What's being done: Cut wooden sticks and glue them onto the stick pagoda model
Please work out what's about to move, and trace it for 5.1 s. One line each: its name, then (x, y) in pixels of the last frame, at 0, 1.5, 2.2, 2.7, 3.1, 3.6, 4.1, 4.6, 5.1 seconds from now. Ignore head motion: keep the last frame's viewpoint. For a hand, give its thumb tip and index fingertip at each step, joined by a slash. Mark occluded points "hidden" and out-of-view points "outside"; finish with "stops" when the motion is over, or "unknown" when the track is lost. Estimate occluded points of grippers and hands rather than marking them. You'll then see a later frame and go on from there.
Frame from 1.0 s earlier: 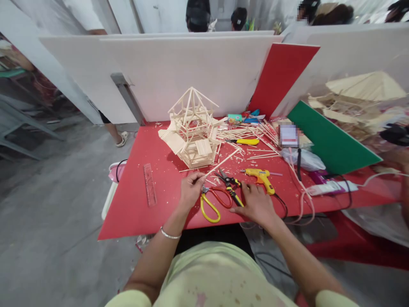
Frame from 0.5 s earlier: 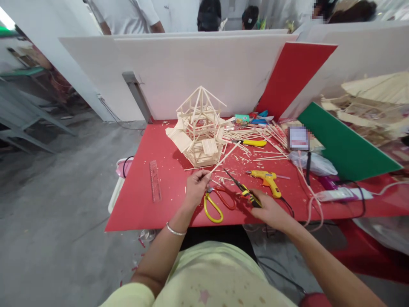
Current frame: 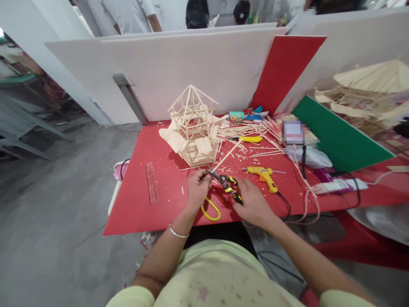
yellow hot glue gun: (263, 175) (263, 175) (263, 175) (263, 175) (263, 175) (263, 175) (264, 172) (246, 141) (230, 129)
thin wooden stick: (225, 158) (226, 162) (216, 165) (209, 167) (197, 172) (191, 170) (189, 156) (187, 151) (187, 150)
left hand: (211, 175)/(211, 178) (215, 180)/(214, 184) (209, 175)/(210, 179) (204, 174)/(203, 173) (197, 168)/(197, 170) (191, 166)/(192, 169) (195, 154)/(195, 159) (195, 149)/(196, 155) (194, 148)/(195, 154)
right hand: (235, 200)/(234, 179) (235, 200)/(231, 184) (238, 205)/(232, 206) unknown

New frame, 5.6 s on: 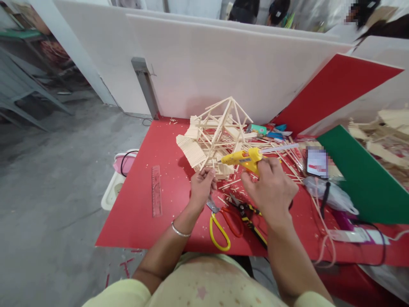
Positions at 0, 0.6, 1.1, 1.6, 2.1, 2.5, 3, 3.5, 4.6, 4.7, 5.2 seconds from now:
right hand: (248, 169)/(257, 162) (248, 171)/(250, 158) (247, 169)/(250, 158) (247, 169)/(250, 158) (246, 166)/(250, 156) (247, 166)/(249, 157) (248, 167)/(252, 159) stops

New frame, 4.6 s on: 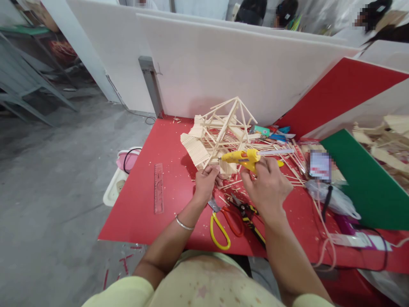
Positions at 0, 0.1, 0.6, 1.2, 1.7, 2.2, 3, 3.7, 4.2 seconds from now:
yellow hot glue gun: (244, 158) (244, 158) (244, 158) (244, 158) (245, 159) (246, 157) (268, 166) (286, 208) (290, 212)
left hand: (221, 166)/(219, 172) (221, 166)/(219, 172) (221, 167)/(219, 172) (220, 166)/(219, 173) (218, 168)/(221, 176) (217, 169)/(221, 177) (217, 170)/(220, 177) (215, 173)/(219, 177) (215, 175)/(219, 176)
right hand: (249, 169)/(252, 162) (249, 169)/(253, 162) (249, 168)/(253, 161) (249, 169)/(254, 161) (248, 169)/(255, 161) (249, 168)/(253, 160) (262, 177)/(272, 180) (282, 214)/(288, 219) (262, 200)/(267, 191)

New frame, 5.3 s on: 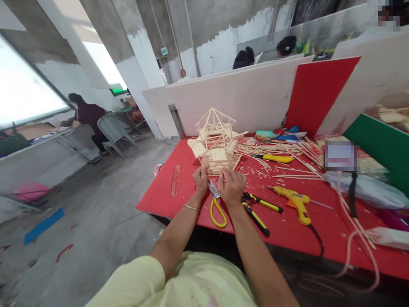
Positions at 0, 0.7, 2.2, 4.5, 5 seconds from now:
wooden stick pagoda model: (216, 144) (214, 144) (208, 152) (212, 150) (212, 149)
right hand: (222, 177)/(221, 170) (215, 177)/(215, 172) (230, 147)/(233, 139) (231, 143)/(232, 144) (233, 141)/(232, 144)

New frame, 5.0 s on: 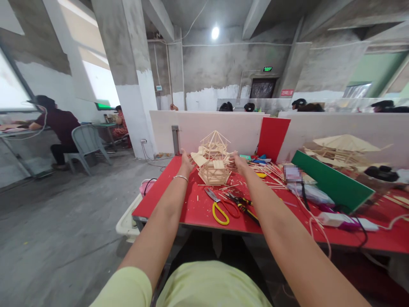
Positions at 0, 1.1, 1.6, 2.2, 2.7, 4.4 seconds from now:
left hand: (182, 149)/(192, 153) (182, 156)/(194, 158) (184, 163)/(193, 165) (191, 166)/(198, 166) unknown
right hand: (231, 155)/(229, 158) (236, 153)/(230, 158) (229, 158)/(228, 159) (233, 169)/(229, 163) (234, 168)/(230, 163) (231, 168)/(229, 164)

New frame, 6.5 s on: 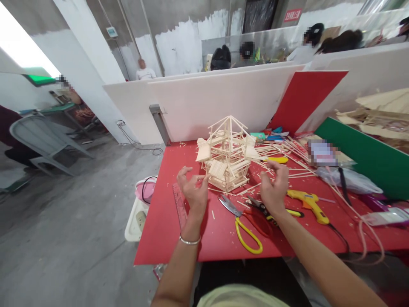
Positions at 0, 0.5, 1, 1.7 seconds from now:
left hand: (207, 174)/(206, 177) (186, 167)/(186, 173) (199, 175)/(200, 171) (204, 172)/(203, 170)
right hand: (261, 177)/(261, 163) (244, 169)/(244, 149) (254, 174)/(256, 160) (251, 181)/(252, 170)

